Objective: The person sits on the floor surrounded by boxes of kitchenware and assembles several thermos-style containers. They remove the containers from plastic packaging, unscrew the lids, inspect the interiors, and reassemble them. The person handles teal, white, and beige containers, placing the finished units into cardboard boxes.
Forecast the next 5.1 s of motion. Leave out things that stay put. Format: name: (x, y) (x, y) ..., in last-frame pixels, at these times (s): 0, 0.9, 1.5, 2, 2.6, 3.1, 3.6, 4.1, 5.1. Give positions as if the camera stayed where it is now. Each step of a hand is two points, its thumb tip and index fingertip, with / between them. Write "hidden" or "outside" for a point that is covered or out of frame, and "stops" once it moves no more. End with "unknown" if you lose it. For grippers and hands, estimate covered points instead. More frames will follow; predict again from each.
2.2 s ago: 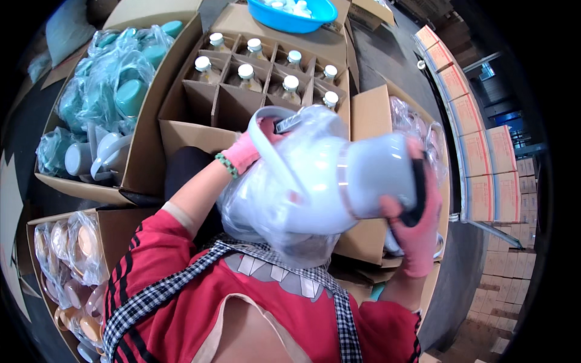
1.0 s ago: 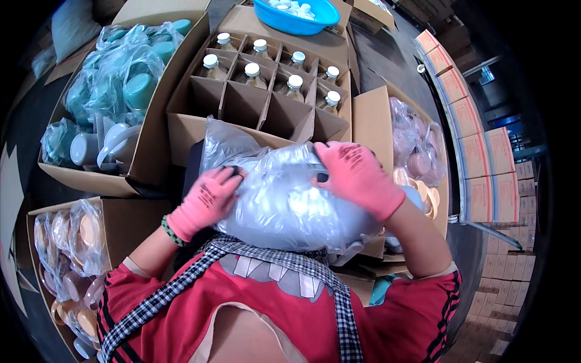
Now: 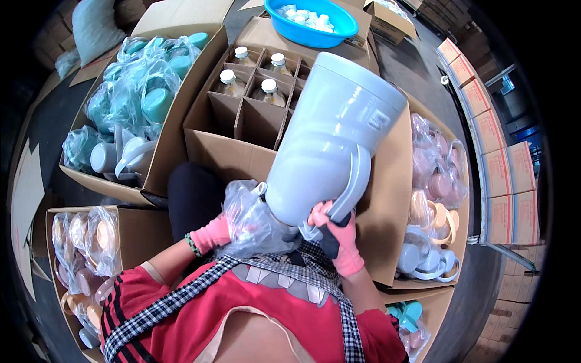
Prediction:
blue-gray thermos body: (327, 145) (291, 165) (285, 180) (296, 182) (300, 178) (289, 177) (285, 182) stops
blue-gray base cap with black center: (361, 82) (296, 123) (296, 130) (304, 135) (308, 134) (297, 131) (330, 105) (315, 90) (261, 93)
clear plastic bag: (254, 221) (248, 234) stops
left hand: (255, 240)/(260, 214) (234, 232)/(233, 223) (273, 103)/(284, 114) (305, 167)/(292, 126) (301, 147)/(287, 121) (281, 119)/(272, 103) (305, 137)/(301, 96) (306, 142)/(281, 101) (239, 103)/(250, 100)
right hand: (312, 219)/(318, 221) (275, 237)/(274, 230) (340, 140)/(336, 131) (351, 135)/(343, 131) (352, 133)/(349, 125) (346, 135)/(336, 126) (388, 122)/(390, 91) (320, 105)/(331, 77) (341, 123)/(353, 111)

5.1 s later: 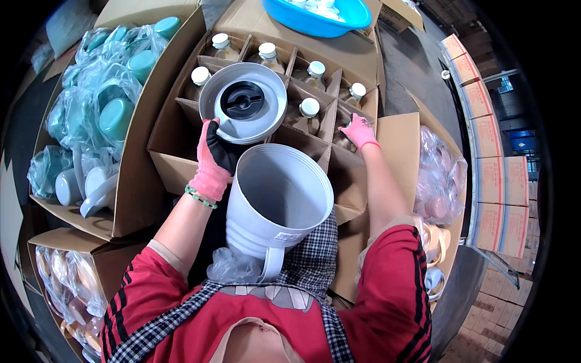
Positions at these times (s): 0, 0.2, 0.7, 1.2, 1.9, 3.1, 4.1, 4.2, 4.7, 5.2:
blue-gray thermos body: (274, 207) (274, 207) (274, 207) (274, 207) (272, 198) (267, 198) (269, 199) (265, 198) (271, 204) (268, 201)
blue-gray base cap with black center: (242, 103) (235, 99) (186, 113) (143, 146) (170, 180) (286, 159) (282, 164) (274, 163) (287, 170) (282, 168)
silver glass thermos liner: (347, 142) (347, 145) (399, 132) (283, 73) (277, 166) hidden hidden hidden hidden hidden
left hand: (214, 118)/(229, 110) (211, 116)/(222, 109) (187, 123)/(204, 109) (150, 115)/(186, 98) (210, 158)/(228, 157) (263, 183)/(252, 135) (262, 138)/(260, 128) (240, 134)/(248, 130) (256, 149)/(258, 139) (254, 163)/(256, 156)
right hand: (338, 128)/(353, 113) (338, 137)/(355, 123) (449, 132)/(459, 128) (331, 173)/(340, 136) (300, 187)/(306, 147) (338, 137)/(304, 134) (341, 147)/(314, 141) (339, 159)/(320, 150) (334, 148)/(313, 145) (331, 158)/(313, 160)

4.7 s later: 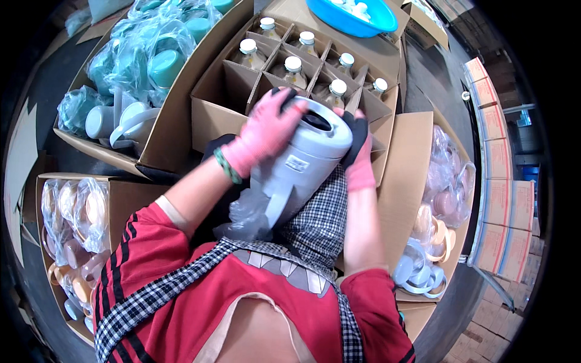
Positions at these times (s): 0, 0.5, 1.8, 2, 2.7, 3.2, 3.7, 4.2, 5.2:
blue-gray thermos body: (292, 165) (288, 163) (291, 175) (294, 183) (285, 178) (291, 174) (296, 169) (304, 176) (300, 167)
blue-gray base cap with black center: (315, 124) (311, 123) (315, 153) (321, 166) (309, 161) (309, 156) (317, 144) (356, 137) hidden
clear plastic bag: (247, 216) (247, 216) (247, 216) (247, 216) (247, 216) (247, 216) (247, 216) (132, 85) (356, 77)
left hand: (293, 98)/(293, 95) (290, 109)/(290, 107) (292, 98)/(300, 118) (303, 111)/(308, 135) (298, 107)/(298, 128) (297, 104)/(301, 119) (282, 111)/(283, 115) (41, 104)/(47, 85) (261, 46)/(275, 42)
right hand: (356, 111)/(338, 111) (353, 122)/(337, 124) (332, 160)/(332, 146) (318, 158)/(333, 163) (333, 163)/(332, 159) (304, 150)/(318, 152) (278, 210)/(271, 222) (313, 220)/(308, 239) (387, 112)/(373, 99)

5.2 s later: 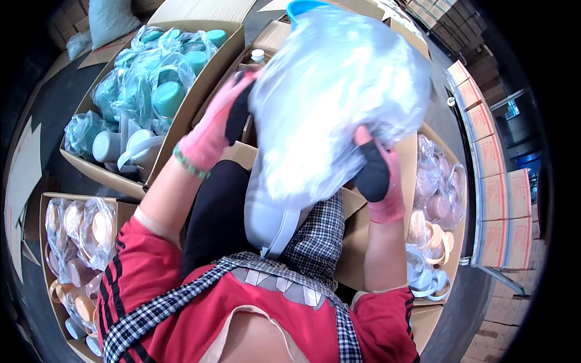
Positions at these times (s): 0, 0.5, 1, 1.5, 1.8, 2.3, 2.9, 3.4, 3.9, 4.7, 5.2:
blue-gray thermos body: (290, 177) (290, 177) (290, 177) (290, 177) (291, 186) (330, 202) (366, 219) (360, 216) (346, 212) (275, 158) (268, 209)
blue-gray cup lid: hidden hidden hidden hidden hidden (271, 191) (318, 191) (292, 181) (295, 149) (217, 28) (260, 148)
clear plastic bag: (331, 100) (319, 64) (284, 93) (309, 164) (301, 153) (396, 192) (373, 275) (379, 265) (376, 254) (306, 199) (287, 218)
left hand: (256, 81)/(267, 76) (302, 73)/(299, 59) (268, 131)/(265, 119) (233, 239)/(238, 233) (233, 255)/(233, 248) (214, 160)/(218, 155) (277, 189)/(271, 192) (274, 158)/(297, 164) (266, 143)/(298, 146) (155, 68)/outside (259, 170)/(250, 62)
right hand: (360, 126)/(351, 117) (357, 96)/(366, 86) (336, 159)/(337, 152) (315, 260)/(306, 244) (287, 237)/(287, 231) (394, 224)/(404, 209) (400, 263)/(421, 252) (397, 265)/(420, 255) (384, 264)/(410, 250) (334, 196)/(351, 175) (289, 227)/(298, 213)

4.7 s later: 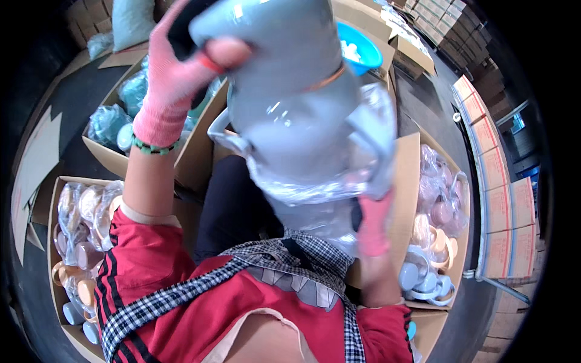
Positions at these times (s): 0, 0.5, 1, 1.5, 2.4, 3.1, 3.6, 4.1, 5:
blue-gray thermos body: (304, 136) (289, 191) (304, 195) (295, 195) (296, 194) (322, 175) (298, 81) (114, 78) (116, 136)
blue-gray cup lid: (271, 36) (294, 137) (335, 145) (320, 149) (341, 157) (364, 117) outside (129, 18) (111, 125)
clear plastic bag: (322, 186) (304, 207) (308, 216) (304, 221) (289, 204) (301, 197) (281, 106) (115, 95) (127, 136)
teal thermos: (106, 125) (106, 125) (106, 125) (106, 125) (106, 125) (112, 125) (77, 124) (32, 217) (54, 216)
clear plastic bag: (104, 122) (104, 122) (104, 122) (104, 122) (104, 122) (107, 125) (84, 122) (32, 220) (52, 222)
left hand: (232, 53)/outside (288, 149)/(284, 67) (312, 159)/(342, 114) (272, 116)/(266, 99) (330, 235)/(327, 220) (111, 124)/(101, 129) (39, 127)/(40, 124) (41, 255)/(36, 257) (67, 242)/(54, 245)
right hand: (346, 185)/(361, 168) (305, 217)/(313, 205) (312, 224)/(317, 212) (330, 217)/(336, 200) (364, 221)/(355, 214) (373, 149)/(373, 148) (360, 82)/(357, 79) (162, 55)/(157, 66) (138, 127)/(142, 123)

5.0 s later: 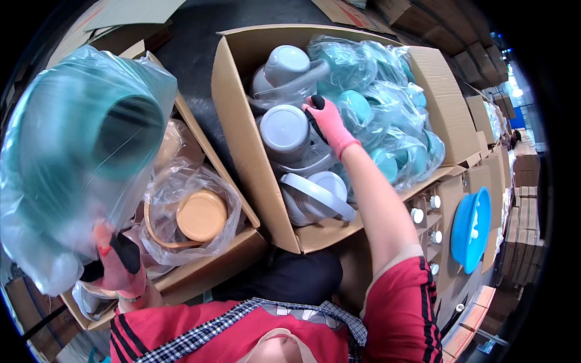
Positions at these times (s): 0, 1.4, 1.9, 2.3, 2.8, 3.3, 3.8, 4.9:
teal thermos: (91, 145) (387, 348) (385, 328) (387, 346) (412, 348) outside (377, 356) (370, 330)
clear plastic bag: (80, 163) (389, 346) (381, 336) (341, 353) (349, 336) (394, 286) (382, 312) (382, 312)
teal cup lid: hidden (429, 299) (387, 292) (351, 284) hidden hidden hidden hidden
left hand: (98, 232)/(69, 221) outside outside/(395, 320) (313, 345)/(353, 315) (314, 340)/(333, 316) (377, 261)/(391, 250) (352, 353)/(361, 321) (415, 269)/(404, 268)
right hand: (301, 107)/(304, 103) (360, 349)/(375, 337) (338, 348)/(350, 337) outside outside outside outside outside/(343, 354)

